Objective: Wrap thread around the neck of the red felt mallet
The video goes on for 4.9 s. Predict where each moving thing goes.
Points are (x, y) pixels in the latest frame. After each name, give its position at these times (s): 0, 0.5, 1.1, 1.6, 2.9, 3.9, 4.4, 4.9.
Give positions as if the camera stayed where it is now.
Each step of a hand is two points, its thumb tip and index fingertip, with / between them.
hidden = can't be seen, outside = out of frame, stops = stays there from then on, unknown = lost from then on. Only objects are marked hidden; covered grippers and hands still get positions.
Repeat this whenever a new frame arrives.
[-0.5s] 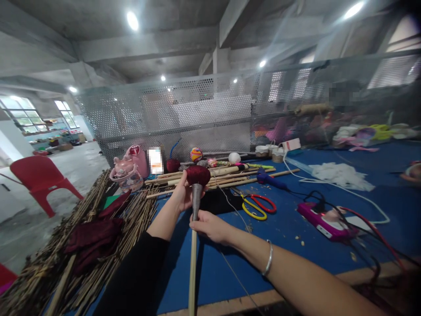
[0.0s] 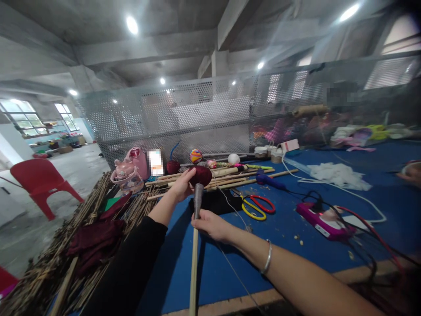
thin pale thread: (230, 265) (231, 263) (240, 264) (238, 263) (240, 263) (239, 265) (237, 267) (239, 262)
left hand: (193, 168)/(197, 169) (196, 169)/(197, 171) (211, 218)/(202, 227) (209, 216)/(203, 223) (199, 213)/(200, 223) (199, 213)/(199, 222) (208, 217)/(200, 226) (209, 209)/(206, 221)
right hand: (192, 225)/(194, 224) (193, 220)/(195, 219) (198, 207)/(202, 209) (197, 206)/(202, 208) (200, 214)/(197, 211) (199, 210)/(200, 213) (198, 210)/(201, 214) (202, 204)/(204, 209)

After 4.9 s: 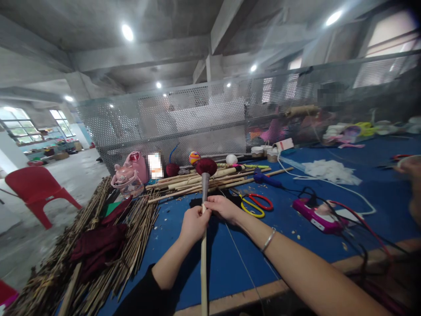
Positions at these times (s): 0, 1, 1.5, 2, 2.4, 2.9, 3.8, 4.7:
red felt mallet with wooden handle: (205, 228) (208, 228) (208, 230) (207, 231) (201, 230) (195, 232) (194, 234) (196, 227)
thin pale thread: (241, 258) (240, 257) (241, 257) (243, 261) (243, 261) (239, 261) (234, 262) (227, 255)
left hand: (210, 209)/(207, 220) (209, 210)/(210, 220) (199, 210)/(195, 202) (212, 214)/(213, 218) (211, 213)/(205, 215) (208, 210)/(202, 208) (205, 211)/(204, 207) (207, 213)/(207, 210)
right hand: (203, 204)/(205, 209) (204, 202)/(208, 208) (204, 203)/(207, 208) (205, 201)/(207, 205) (202, 202)/(207, 205) (201, 207)/(201, 207) (205, 201)/(203, 200) (201, 211)/(202, 211)

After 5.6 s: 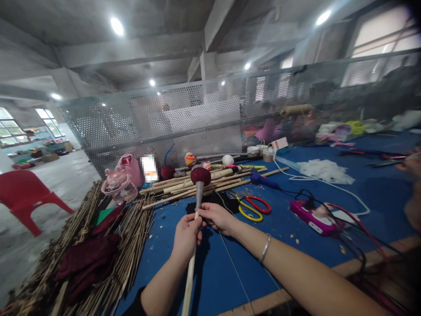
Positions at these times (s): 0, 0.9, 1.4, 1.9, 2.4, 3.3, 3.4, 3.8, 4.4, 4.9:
red felt mallet with wooden handle: (195, 234) (202, 232) (202, 228) (201, 232) (200, 234) (201, 234) (201, 235) (200, 237) (193, 244) (201, 238)
thin pale thread: (234, 266) (236, 268) (234, 262) (235, 265) (234, 267) (235, 267) (235, 267) (235, 268) (233, 275) (238, 271)
left hand: (203, 216)/(199, 217) (205, 216)/(208, 225) (206, 217)/(205, 227) (210, 224)/(204, 226) (210, 225)/(208, 230) (201, 218)/(204, 231) (198, 216)/(201, 228) (195, 215)/(199, 221) (199, 218)/(193, 222) (199, 216)/(197, 227)
right hand: (197, 210)/(198, 214) (200, 210)/(201, 213) (202, 210)/(201, 210) (201, 213)/(203, 213) (200, 216)/(202, 216) (199, 216)/(202, 215) (198, 217)/(200, 215) (196, 218)/(198, 216) (191, 233)/(192, 230) (197, 220)/(199, 219)

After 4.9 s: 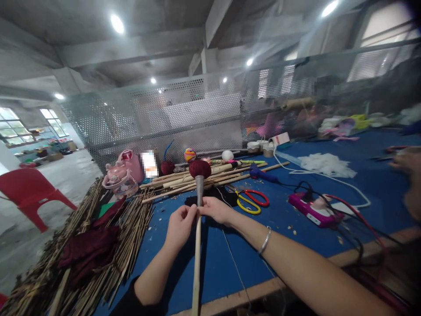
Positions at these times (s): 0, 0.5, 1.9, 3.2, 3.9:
left hand: (197, 207)/(195, 218) (204, 216)/(200, 222) (200, 209)/(200, 215) (201, 212)/(195, 207) (202, 212)/(191, 197)

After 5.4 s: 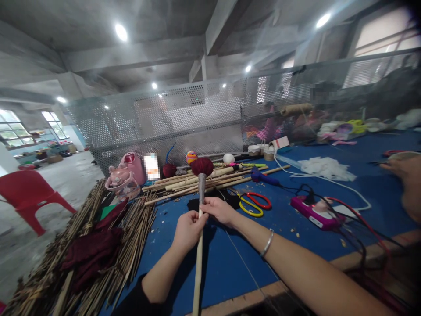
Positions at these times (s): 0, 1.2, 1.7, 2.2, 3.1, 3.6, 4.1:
red felt mallet with wooden handle: (201, 228) (184, 234) (172, 232) (174, 229) (176, 230) (174, 235) (175, 240)
thin pale thread: (240, 257) (248, 264) hidden hidden (221, 259) (225, 263) (231, 272)
left hand: (208, 213)/(203, 224) (192, 203)/(194, 208) (179, 201)/(181, 204) (182, 203)/(183, 207) (182, 204)/(185, 209) (182, 204)/(184, 209) (186, 204)/(188, 210)

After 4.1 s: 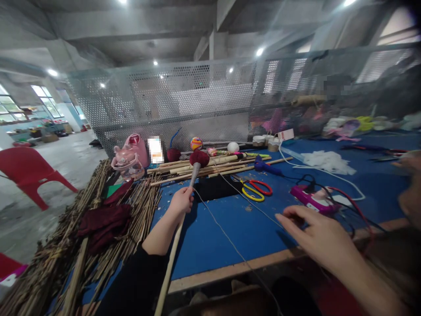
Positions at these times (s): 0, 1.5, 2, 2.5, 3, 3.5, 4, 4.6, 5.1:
thin pale thread: (233, 246) (224, 246) (225, 246) (223, 244) (223, 243) (223, 242) (223, 243) (223, 244) (222, 240)
right hand: (285, 221)/(291, 221) (281, 277)/(275, 272) (251, 207)/(251, 211) (251, 200)/(253, 206) (281, 218)/(277, 224) (251, 207)/(248, 212) (253, 207)/(250, 212) (250, 208)/(251, 212) (250, 193)/(249, 197)

